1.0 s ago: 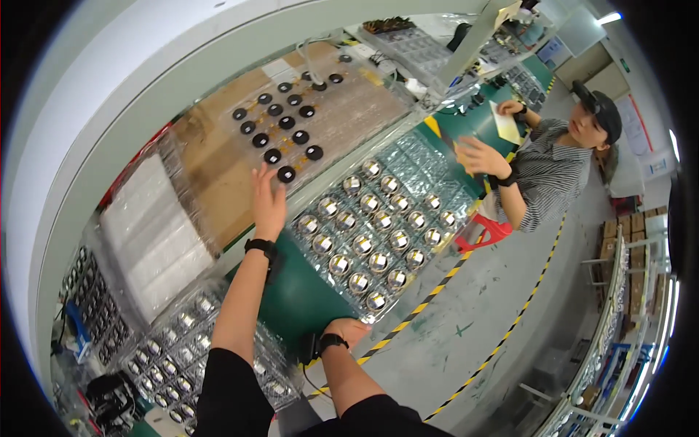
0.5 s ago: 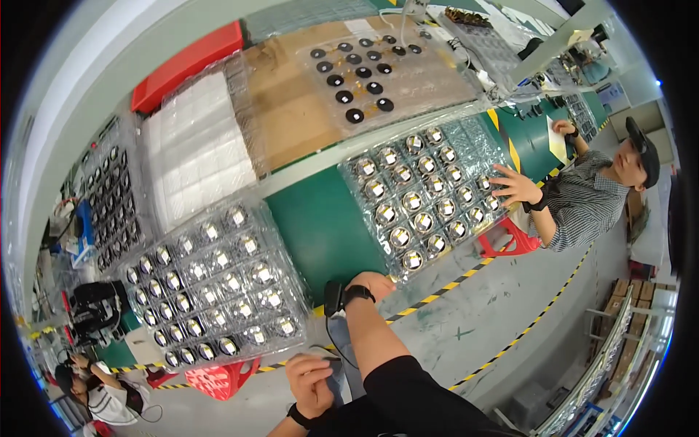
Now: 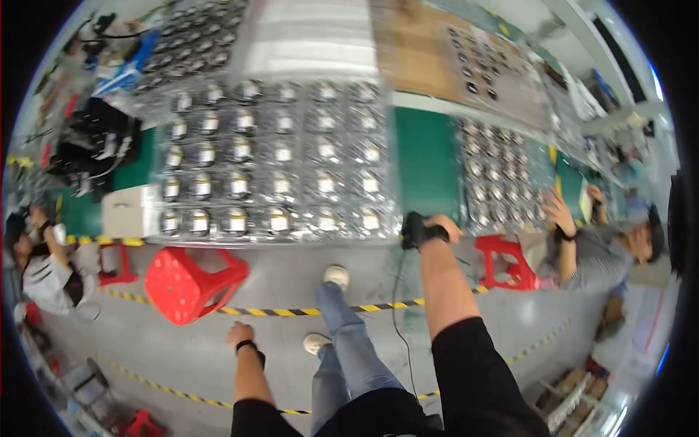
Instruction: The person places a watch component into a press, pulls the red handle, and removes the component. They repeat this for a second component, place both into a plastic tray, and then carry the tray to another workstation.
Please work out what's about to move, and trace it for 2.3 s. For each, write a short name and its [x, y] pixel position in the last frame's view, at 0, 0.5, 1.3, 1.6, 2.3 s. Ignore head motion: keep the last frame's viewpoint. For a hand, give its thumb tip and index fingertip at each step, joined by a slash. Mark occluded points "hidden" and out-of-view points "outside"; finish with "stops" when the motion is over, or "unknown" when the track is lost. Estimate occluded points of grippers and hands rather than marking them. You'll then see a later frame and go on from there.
left hand: [235, 331]/[232, 331] [303, 379]/[301, 380] [270, 322]/[270, 319] [286, 355]/[286, 353] [293, 326]/[293, 322]
right hand: [404, 222]/[418, 225] [431, 210]/[421, 218] [444, 234]/[426, 223] [427, 218]/[433, 237] [439, 232]/[424, 233]

